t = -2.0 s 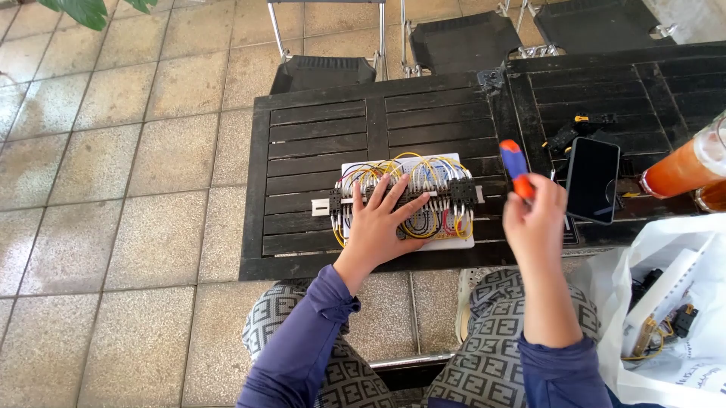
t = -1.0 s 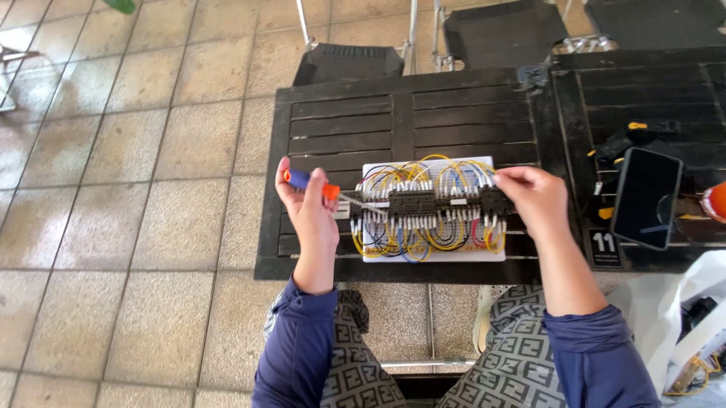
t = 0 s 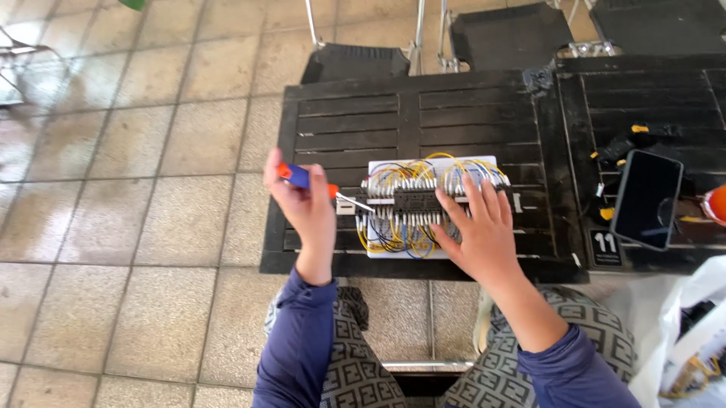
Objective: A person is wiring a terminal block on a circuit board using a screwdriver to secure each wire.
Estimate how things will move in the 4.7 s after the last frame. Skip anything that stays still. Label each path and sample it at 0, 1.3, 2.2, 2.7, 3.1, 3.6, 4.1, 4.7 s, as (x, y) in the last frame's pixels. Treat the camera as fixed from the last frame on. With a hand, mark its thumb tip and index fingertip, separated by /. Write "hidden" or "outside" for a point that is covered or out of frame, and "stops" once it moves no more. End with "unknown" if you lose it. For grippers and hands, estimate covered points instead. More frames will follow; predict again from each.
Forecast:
blue and orange screwdriver: (314, 185) (332, 174) (331, 181) (328, 181) (349, 173) (347, 180) (344, 186) (339, 186)
yellow wire with white ferrules: (364, 243) (364, 243) (364, 243) (364, 243) (364, 243) (364, 243) (370, 238) (363, 261)
left hand: (308, 163)/(271, 150) (343, 167)/(324, 141) (342, 174)/(319, 153) (341, 175)/(318, 154) (351, 175)/(352, 146) (365, 173)/(353, 156) (360, 176)/(350, 162) (344, 191)/(320, 161)
right hand: (435, 223)/(438, 193) (384, 245)/(378, 235) (373, 246)/(374, 244) (379, 249)/(375, 243) (373, 244)/(377, 241) (374, 244)/(375, 243) (374, 245)/(374, 243) (383, 264)/(379, 263)

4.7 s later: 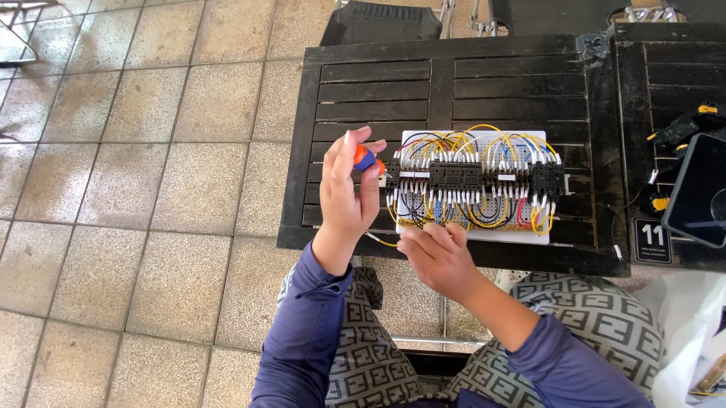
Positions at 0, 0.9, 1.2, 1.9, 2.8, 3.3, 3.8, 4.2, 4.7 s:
blue and orange screwdriver: (366, 161) (363, 164) (374, 169) (380, 176) (374, 173) (378, 171) (363, 171) (366, 169) (379, 174)
left hand: (371, 167)/(347, 132) (365, 166)/(355, 132) (380, 176)/(382, 147) (398, 174)/(391, 153) (390, 168)/(380, 148) (391, 171)/(394, 149) (384, 170)/(384, 153) (384, 167)/(385, 148) (383, 179)/(393, 152)
right hand: (405, 246)/(401, 244) (402, 222)/(391, 215) (397, 217)/(397, 219) (397, 217)/(398, 219) (397, 223)/(397, 220) (398, 217)/(399, 223) (398, 229)/(398, 231) (401, 226)/(398, 227) (398, 217)/(395, 215)

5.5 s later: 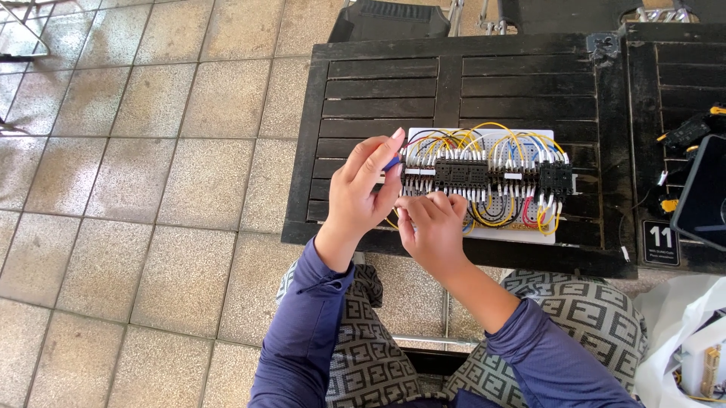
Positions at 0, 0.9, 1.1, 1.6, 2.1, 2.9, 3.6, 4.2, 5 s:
blue and orange screwdriver: (390, 163) (389, 168) (390, 166) (390, 167) (386, 167) (389, 167) (380, 169) (372, 163) (381, 158)
left hand: (393, 164)/(401, 134) (404, 160)/(402, 136) (394, 170)/(402, 137) (406, 173)/(396, 139) (410, 168)/(386, 144) (387, 172)/(395, 142) (405, 176)/(384, 144) (393, 173)/(371, 139) (399, 169)/(382, 125)
right hand: (405, 209)/(400, 207) (401, 209)/(401, 210) (403, 209)/(402, 211) (402, 208)/(404, 212) (400, 208)/(402, 209) (401, 209)/(401, 210) (402, 218)/(403, 220) (407, 216)/(419, 231) (404, 211)/(409, 211)

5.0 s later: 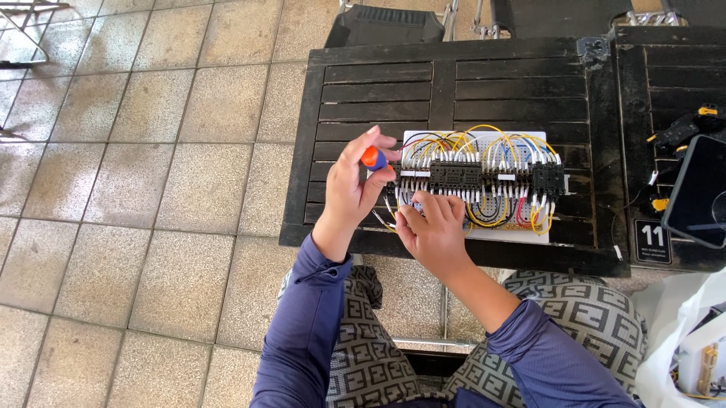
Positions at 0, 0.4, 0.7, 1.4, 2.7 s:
blue and orange screwdriver: (375, 160) (388, 157) (395, 158) (386, 147) (380, 152)
left hand: (393, 171)/(376, 128) (388, 164)/(391, 120) (396, 164)/(405, 129) (393, 153)/(389, 116) (392, 152)/(382, 128)
right hand: (400, 213)/(404, 212) (400, 213)/(404, 211) (400, 213)/(404, 211) (401, 213)/(404, 211) (599, 304)/(616, 278)

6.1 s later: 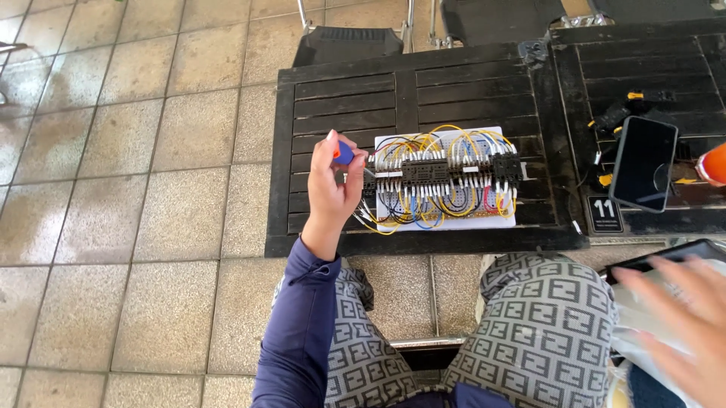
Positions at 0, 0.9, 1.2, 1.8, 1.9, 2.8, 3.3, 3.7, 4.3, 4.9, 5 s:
blue and orange screwdriver: (345, 155) (365, 157) (367, 150) (371, 147) (368, 149) (365, 148) (364, 152) stops
white plastic bag of parts: (669, 323) (626, 294) stops
left hand: (357, 159)/(336, 135) (372, 168)/(372, 139) (379, 159)/(376, 134) (374, 152)/(374, 125) (385, 150)/(368, 126) (381, 157)/(358, 132) (377, 160)/(354, 134) (375, 162)/(356, 137) (379, 166)/(361, 139) (375, 163)/(361, 134) (376, 162)/(368, 131)
right hand: (637, 334)/(625, 274) (388, 205)/(389, 201) (386, 204)/(389, 202) (391, 200)/(389, 206) (390, 201)/(388, 206) (384, 210)/(384, 216) (389, 221)/(390, 223) (394, 207)/(393, 209) stops

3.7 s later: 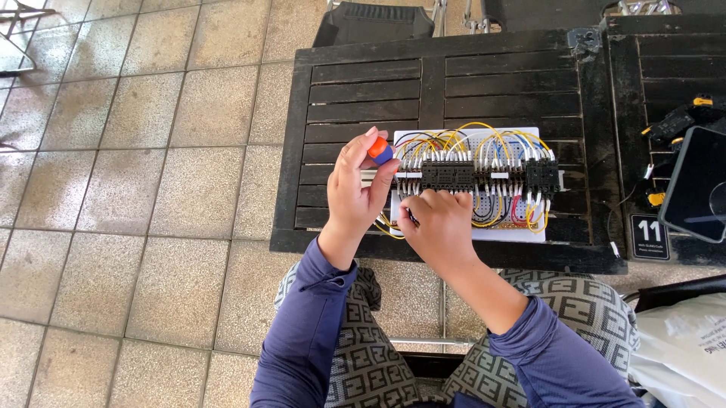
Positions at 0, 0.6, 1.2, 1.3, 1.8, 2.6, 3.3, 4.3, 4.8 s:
blue and orange screwdriver: (380, 151) (383, 155) (382, 151) (383, 153) (391, 156) (385, 149) (365, 158) (395, 152) (396, 139)
left hand: (392, 161)/(372, 132) (396, 166)/(378, 136) (392, 163)/(378, 130) (392, 163)/(386, 128) (416, 158)/(399, 131) (397, 152)/(379, 113) (382, 160)/(351, 131) (396, 161)/(400, 123) (397, 152)/(398, 115)

